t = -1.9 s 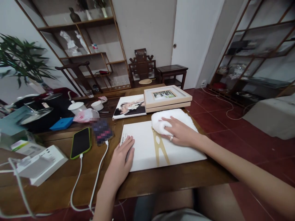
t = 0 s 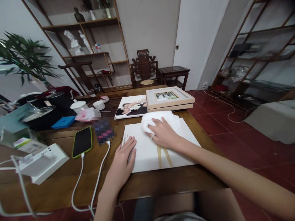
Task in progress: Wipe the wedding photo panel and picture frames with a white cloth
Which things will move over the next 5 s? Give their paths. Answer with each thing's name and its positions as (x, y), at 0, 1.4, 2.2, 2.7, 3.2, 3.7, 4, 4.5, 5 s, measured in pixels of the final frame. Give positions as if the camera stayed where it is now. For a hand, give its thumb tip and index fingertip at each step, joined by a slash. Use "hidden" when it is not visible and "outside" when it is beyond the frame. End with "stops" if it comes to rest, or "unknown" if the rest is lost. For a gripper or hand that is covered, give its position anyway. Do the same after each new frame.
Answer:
white fluffy cloth: (160, 123) (164, 149) (159, 131) (146, 120) (191, 140) (176, 120) (190, 139) (177, 121) (199, 157)
right hand: (148, 135)/(146, 131) (156, 179)/(149, 171) (156, 149)/(151, 145) (136, 130)/(137, 130) (195, 162)/(186, 162) (170, 130)/(168, 131) (190, 160)/(184, 162) (168, 133)/(166, 132) (199, 185)/(189, 184)

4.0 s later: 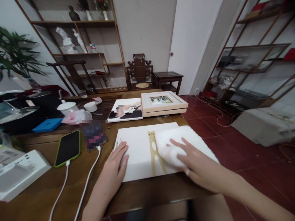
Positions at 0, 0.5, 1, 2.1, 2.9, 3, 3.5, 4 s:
white fluffy cloth: (183, 145) (171, 126) (193, 163) (158, 140) (180, 138) (180, 138) (183, 139) (179, 137)
large dark wedding photo panel with white back: (154, 150) (154, 150) (154, 150) (154, 150) (159, 145) (159, 144) stops
left hand: (128, 157)/(129, 147) (128, 157)/(129, 147) (128, 157)/(129, 147) (128, 156)/(129, 147) (118, 150)/(115, 146) (118, 150)/(115, 145) (121, 149)/(115, 145) (108, 149)/(105, 144)
right hand: (184, 166)/(178, 168) (162, 138)/(160, 137) (193, 192)/(183, 192) (152, 162)/(146, 157) (182, 154)/(178, 154) (183, 153)/(181, 155) (184, 154)/(181, 157) (185, 155)/(183, 158)

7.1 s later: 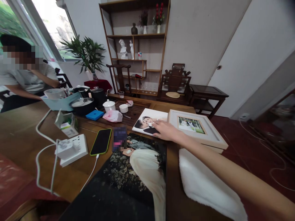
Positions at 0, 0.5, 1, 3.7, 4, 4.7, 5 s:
large dark wedding photo panel with white back: hidden hidden (131, 155) hidden hidden (151, 133) (151, 133)
small white wedding photo panel: (150, 122) (150, 122) (146, 112) (152, 120) stops
right hand: (154, 135)/(153, 127) (149, 133)/(144, 127) (152, 115)/(149, 112) (153, 131)/(147, 125) (153, 132)/(147, 126) (212, 132)/(216, 129) (212, 136)/(211, 135)

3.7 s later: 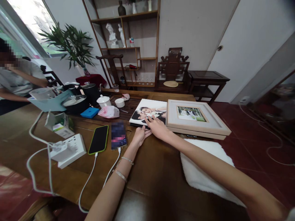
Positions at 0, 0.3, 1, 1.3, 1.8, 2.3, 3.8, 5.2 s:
white fluffy cloth: (208, 168) (208, 168) (208, 168) (208, 168) (208, 168) (208, 168) (208, 157) (190, 152)
wooden picture frame with garden wedding photo: (192, 114) (192, 114) (192, 114) (193, 114) (193, 114) (193, 113) (141, 185) (172, 174)
right hand: (152, 125)/(145, 118) (152, 125)/(145, 119) (213, 120)/(217, 116) (214, 124)/(212, 122) (214, 124)/(213, 122) unknown

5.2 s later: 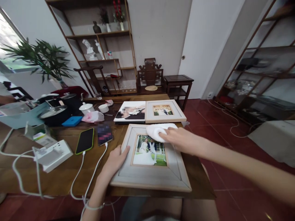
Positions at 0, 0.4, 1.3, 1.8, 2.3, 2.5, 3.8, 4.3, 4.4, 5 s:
white fluffy cloth: (160, 131) (166, 137) (166, 136) (166, 137) (191, 116) (170, 129) (169, 128) (179, 166) (175, 154) (176, 162)
left hand: (130, 145)/(127, 149) (128, 146)/(125, 147) (128, 147)/(125, 148) (128, 148)/(125, 148) (128, 151)/(126, 145) (128, 152)/(127, 141) (128, 148)/(135, 138) (130, 147)/(134, 137) stops
right hand: (177, 138)/(162, 138) (164, 155)/(156, 150) (163, 155)/(156, 150) (166, 153)/(156, 150) (190, 134)/(185, 140) (180, 138)/(172, 139) (166, 139)/(158, 135) (166, 185)/(161, 180) (167, 172)/(160, 166) (162, 183)/(158, 178)

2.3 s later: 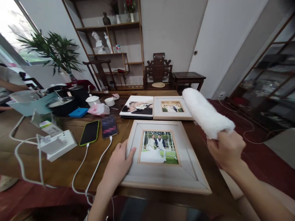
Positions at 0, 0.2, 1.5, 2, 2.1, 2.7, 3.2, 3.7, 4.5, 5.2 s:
white fluffy cloth: (206, 114) (180, 128) (178, 126) (187, 168) (183, 153) (185, 163) (176, 122) (178, 170) (178, 181) (174, 140)
left hand: (134, 147)/(131, 141) (134, 148)/(133, 136) (133, 144)/(141, 134) (136, 143)/(140, 133) stops
right hand: (208, 134)/(202, 140) (195, 138)/(185, 139) (176, 138)/(167, 133) (177, 191)/(171, 184) (178, 176)/(170, 168) (172, 188)/(167, 181) (172, 135)/(164, 129) (174, 202)/(159, 191) (170, 212)/(159, 202) (166, 158)/(156, 151)

